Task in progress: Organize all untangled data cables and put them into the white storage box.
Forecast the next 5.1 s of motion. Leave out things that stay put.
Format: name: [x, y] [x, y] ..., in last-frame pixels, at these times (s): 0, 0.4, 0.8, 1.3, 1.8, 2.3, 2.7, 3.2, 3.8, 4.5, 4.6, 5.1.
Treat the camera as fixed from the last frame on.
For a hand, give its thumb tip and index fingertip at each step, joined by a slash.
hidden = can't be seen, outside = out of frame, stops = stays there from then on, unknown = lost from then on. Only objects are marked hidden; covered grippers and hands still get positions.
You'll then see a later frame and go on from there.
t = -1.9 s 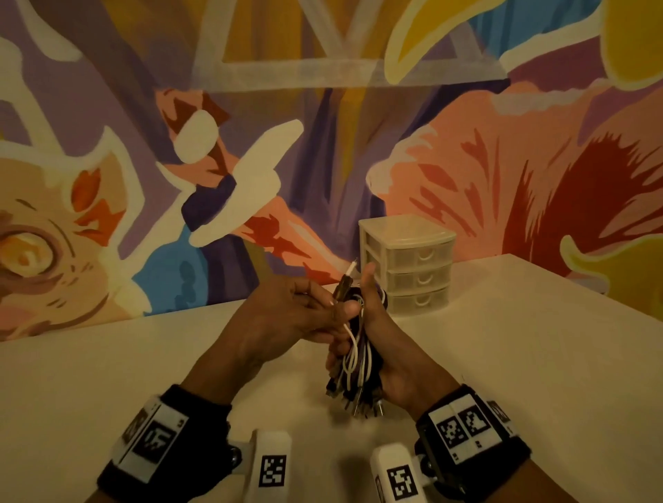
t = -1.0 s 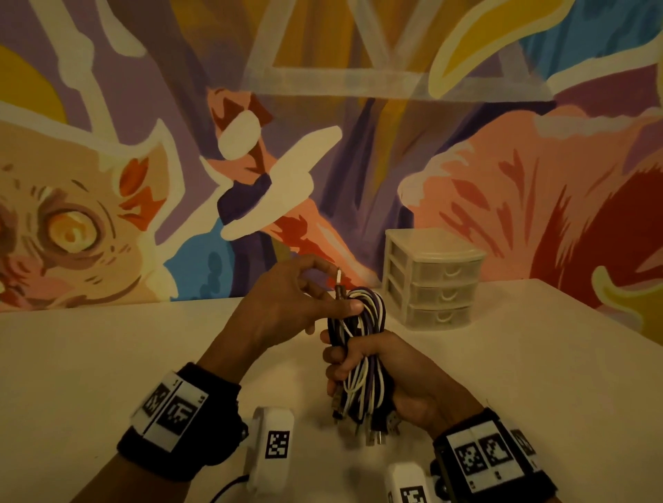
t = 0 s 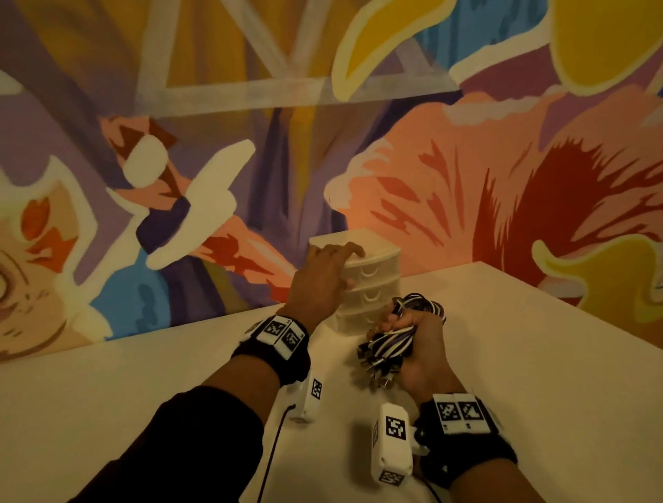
bundle of black and white data cables: [396, 339] [336, 358] [284, 365] [284, 364] [301, 364] [300, 359] [304, 360] [300, 355] [215, 289] [224, 317] [219, 306] [227, 328]
white three-drawer storage box: [358, 281] [266, 302] [239, 304] [239, 306] [234, 305] [232, 304] [232, 304] [220, 307] [209, 310] [202, 308] [199, 308] [209, 308]
translucent plastic drawer: [369, 271] [273, 291] [244, 297] [251, 298] [247, 308] [241, 342] [241, 350] stops
left hand: [350, 283]/[362, 255] [252, 306]/[263, 277] [221, 305]/[232, 284] [232, 303]/[232, 296] [227, 329]/[232, 299] [221, 337]/[231, 341] [180, 309]/[189, 301] [220, 323]/[196, 282] [185, 297]/[194, 280] [190, 294]/[197, 278] [194, 292]/[194, 277] [200, 290]/[199, 278]
right hand: [392, 326]/[396, 312] [327, 347]/[322, 326] [279, 356]/[272, 348] [276, 355]/[278, 344] [300, 347]/[283, 332] [300, 344]/[294, 340] [297, 347]/[282, 338] [300, 339]/[286, 351] [213, 308]/[217, 307] [220, 344]/[235, 321] [215, 333]/[231, 312] [203, 339]/[245, 331]

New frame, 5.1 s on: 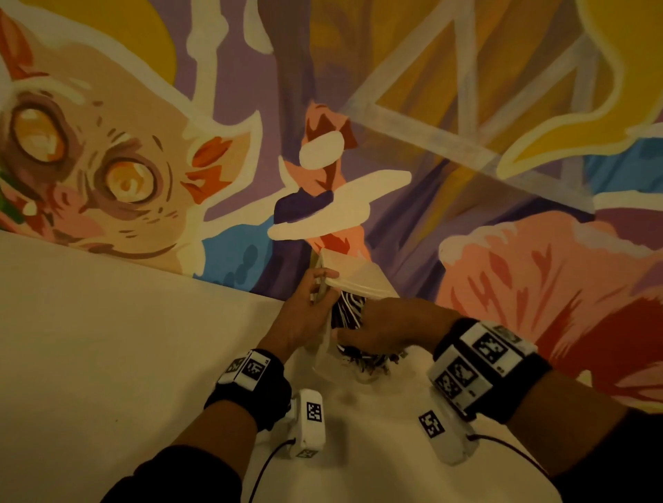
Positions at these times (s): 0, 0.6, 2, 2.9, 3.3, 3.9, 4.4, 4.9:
bundle of black and white data cables: [357, 330] [349, 329] [371, 324] [372, 310] [370, 310] [366, 310] [369, 306] [369, 303]
white three-drawer storage box: [353, 306] [352, 308] [393, 311] [385, 311] [384, 311] [380, 308] [387, 315] [384, 313]
translucent plastic drawer: [356, 351] [356, 351] [359, 345] [363, 329] [362, 325] [360, 322] [363, 316] [361, 311]
left hand: [337, 283]/[337, 272] [341, 293]/[338, 273] [369, 313]/[335, 285] [370, 300]/[338, 283] [367, 294]/[355, 293] [356, 297]/[364, 298] [353, 316]/[363, 305] [339, 312]/[349, 302]
right hand: [340, 331]/[365, 339] [361, 311]/[371, 323] [388, 322]/[379, 316] [379, 318]/[379, 308] [382, 310]/[390, 311] [366, 348]/[372, 309] [381, 314]/[374, 304] [383, 321]/[376, 300]

